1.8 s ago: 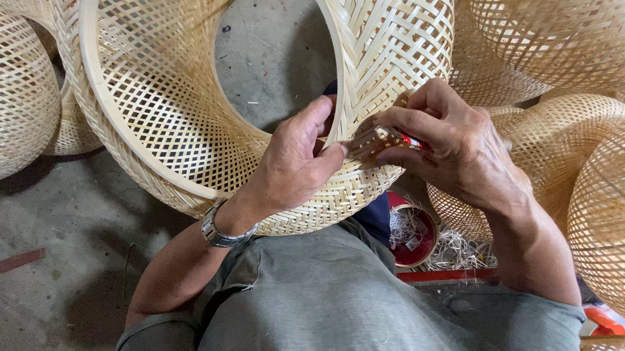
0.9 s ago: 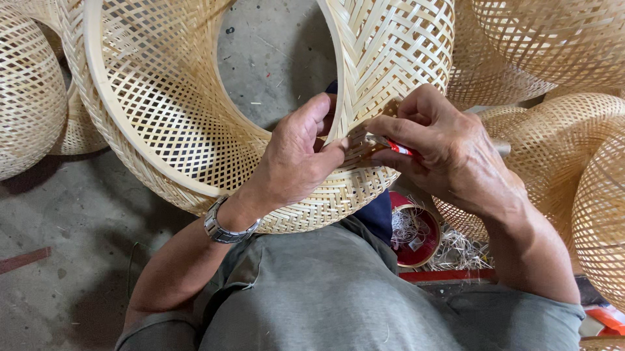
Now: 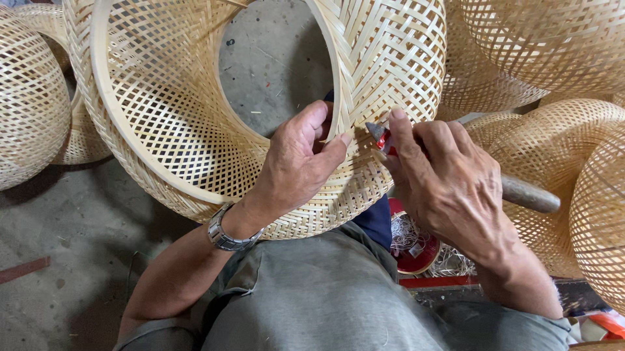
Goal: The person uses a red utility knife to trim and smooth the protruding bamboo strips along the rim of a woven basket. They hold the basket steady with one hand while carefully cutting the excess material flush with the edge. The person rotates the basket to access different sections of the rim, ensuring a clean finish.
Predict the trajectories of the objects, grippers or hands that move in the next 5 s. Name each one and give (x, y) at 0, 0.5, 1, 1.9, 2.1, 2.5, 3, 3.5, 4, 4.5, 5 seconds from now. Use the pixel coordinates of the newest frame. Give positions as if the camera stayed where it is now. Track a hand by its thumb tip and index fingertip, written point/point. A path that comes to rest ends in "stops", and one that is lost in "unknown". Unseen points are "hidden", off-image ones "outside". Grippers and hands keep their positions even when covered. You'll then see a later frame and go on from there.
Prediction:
woven bamboo basket: (254, 96) (250, 97) (249, 95) (250, 95) (251, 96) (252, 96) (255, 94) (256, 93) (256, 96) (255, 97) (271, 90)
red-wrapped knife with wooden handle: (389, 143) (379, 138) (374, 143) (388, 161) (395, 149) (397, 135) (398, 143) (393, 160) (389, 147) (389, 142) (413, 135)
left hand: (349, 136)/(351, 126) (347, 133)/(342, 130) (346, 134)/(351, 119) (349, 133)/(355, 114) (348, 136)/(352, 112) (337, 141)/(344, 115) (345, 139)/(359, 105) (347, 138)/(360, 105) (343, 145)/(356, 104) (351, 140)/(359, 115) outside
right hand: (386, 164)/(395, 110) (376, 165)/(382, 107) (372, 172)/(373, 124) (364, 168)/(364, 125) (367, 164)/(369, 120) (367, 158)/(360, 117) (369, 163)/(364, 119) (370, 171)/(369, 128) (364, 165)/(362, 123) (367, 159)/(359, 127) (374, 164)/(387, 98)

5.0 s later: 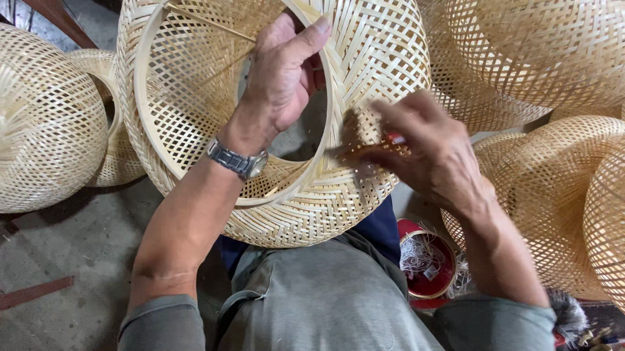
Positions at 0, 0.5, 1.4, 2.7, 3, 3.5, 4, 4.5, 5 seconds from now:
woven bamboo basket: (273, 102) (224, 106) (241, 116) stops
red-wrapped knife with wooden handle: (397, 139) (372, 172) (370, 184) (363, 167) (365, 166) (381, 182) (372, 181) (376, 174) (375, 163)
left hand: (325, 17)/outside (309, 66)/(316, 42) (329, 160)/(338, 114) (334, 163)/(336, 116) (335, 164)/(333, 112) (332, 163)/(332, 113) (331, 164)/(335, 120) (331, 163)/(335, 117) (329, 168)/(333, 114)
right hand: (364, 167)/(373, 108) (335, 173)/(375, 125) (364, 191)/(374, 149) (354, 180)/(367, 149) (356, 177)/(365, 154) (358, 188)/(375, 150) (352, 183)/(357, 146) (351, 182)/(352, 146) (352, 169)/(347, 152)

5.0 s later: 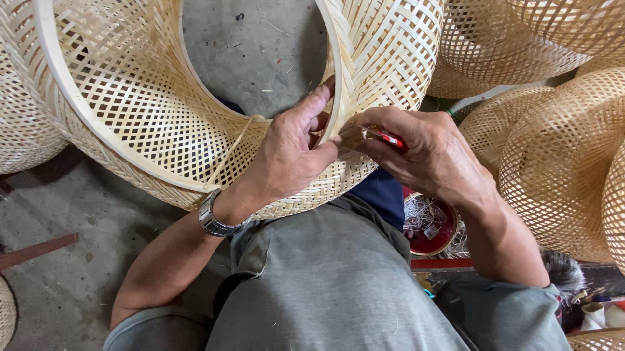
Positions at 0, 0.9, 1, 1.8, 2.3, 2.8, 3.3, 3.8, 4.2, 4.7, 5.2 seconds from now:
red-wrapped knife with wooden handle: (392, 139) (372, 156) (371, 156) (390, 168) (393, 164) (398, 130) (384, 130) (386, 128) (384, 127) (381, 127) (388, 128)
left hand: (335, 144)/(339, 76) (335, 140)/(349, 83) (335, 140)/(348, 84) (334, 136)/(342, 96) (340, 132)/(338, 120) (342, 124)/(334, 121) (346, 122)/(339, 113) (346, 124)/(337, 114) (346, 122)/(339, 116) (345, 123)/(336, 114) (347, 123)/(334, 117)
right hand: (363, 147)/(357, 125) (366, 154)/(341, 132) (367, 156)/(341, 134) (359, 162)/(370, 119) (365, 165)/(372, 116) (393, 145)/(409, 100) (383, 148)/(395, 100) (385, 147)/(396, 100) (385, 151)/(396, 98) (384, 152)/(395, 100) (380, 143)/(391, 119)

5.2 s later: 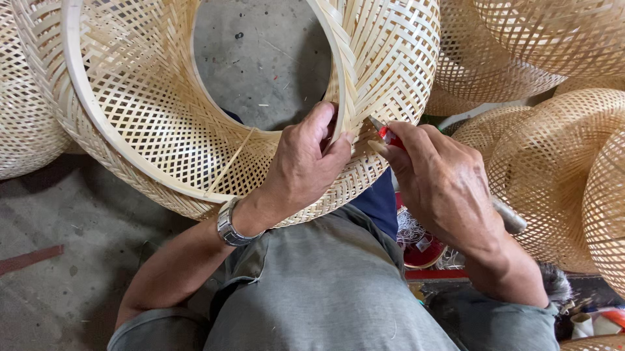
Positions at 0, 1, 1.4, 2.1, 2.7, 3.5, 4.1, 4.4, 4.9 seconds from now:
woven bamboo basket: (226, 92) (230, 92) (236, 82) (249, 67) (198, 20) (125, 60) (115, 61) (108, 60) (96, 50)
red-wrapped knife with wooden handle: (391, 137) (378, 147) (404, 159) (449, 91) (398, 116) (344, 140) (330, 147) (330, 147) (336, 145)
left hand: (350, 132)/(338, 126) (351, 134)/(341, 129) (349, 143)/(352, 113) (259, 10)/(296, 24) (288, 24)/(295, 8) (222, 45)/(230, 24) (210, 44)/(218, 21) (205, 40)/(215, 35) (224, 49)/(231, 22)
right hand: (383, 152)/(394, 129) (372, 167)/(374, 120) (373, 165)/(398, 105) (396, 119)/(440, 31) (368, 106)/(385, 62) (308, 152)/(308, 91) (303, 167)/(302, 91) (299, 164)/(300, 90) (310, 150)/(314, 87)

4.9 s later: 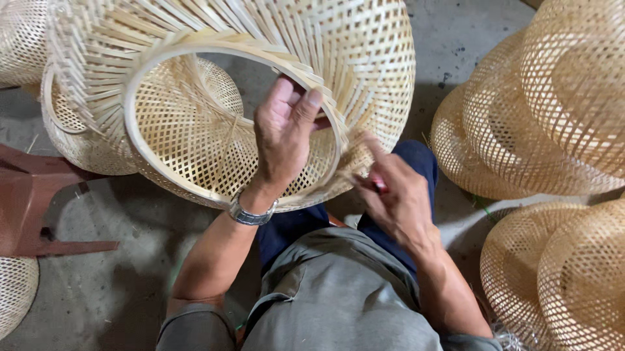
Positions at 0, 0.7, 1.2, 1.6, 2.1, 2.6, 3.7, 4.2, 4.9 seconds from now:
woven bamboo basket: (232, 80) (258, 77) (278, 75) (251, 73) (235, 79) (244, 78) stops
red-wrapped knife with wooden handle: (379, 183) (439, 126) (433, 165) (396, 189) (397, 199) (432, 189) (365, 177) (370, 183) (366, 192)
left hand: (315, 93)/(322, 76) (276, 102)/(300, 89) (280, 42)/(282, 36) (304, 67)/(308, 50) (301, 95)/(303, 71) (313, 113)/(314, 95) (324, 132)/(325, 119) (321, 129)/(325, 114) (325, 136)/(326, 121)
right hand: (355, 184)/(370, 133) (402, 143)/(435, 60) (392, 168)/(426, 113) (372, 181)/(377, 159) (373, 186)/(374, 167) (395, 168)/(411, 139) (331, 183)/(333, 124) (336, 184)/(347, 123) (333, 192)/(351, 130)

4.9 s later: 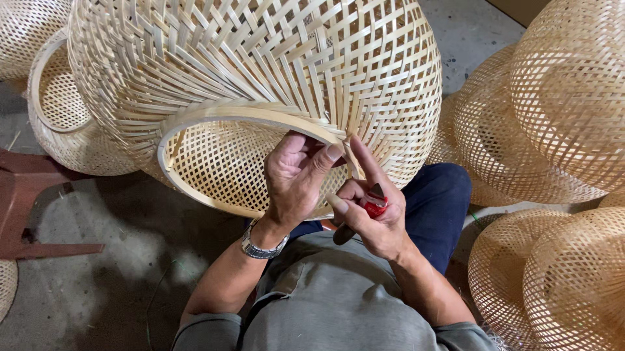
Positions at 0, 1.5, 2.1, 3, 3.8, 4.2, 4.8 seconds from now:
woven bamboo basket: (254, 90) (253, 87) (253, 89) (257, 85) (246, 76) stops
red-wrapped knife with wooden handle: (373, 205) (364, 200) (378, 203) (397, 162) (372, 127) (368, 125) (376, 129)
left hand: (335, 150)/(336, 134) (339, 153)/(338, 138) (340, 156)/(341, 142) (345, 142)/(342, 125) (357, 139)/(356, 114) (364, 139)/(358, 116) (368, 142)/(360, 115)
right hand: (340, 204)/(358, 140) (345, 204)/(362, 131) (358, 198)/(362, 134) (388, 166)/(403, 106) (368, 144)/(386, 102) (363, 144)/(382, 104) (365, 145)/(391, 84)

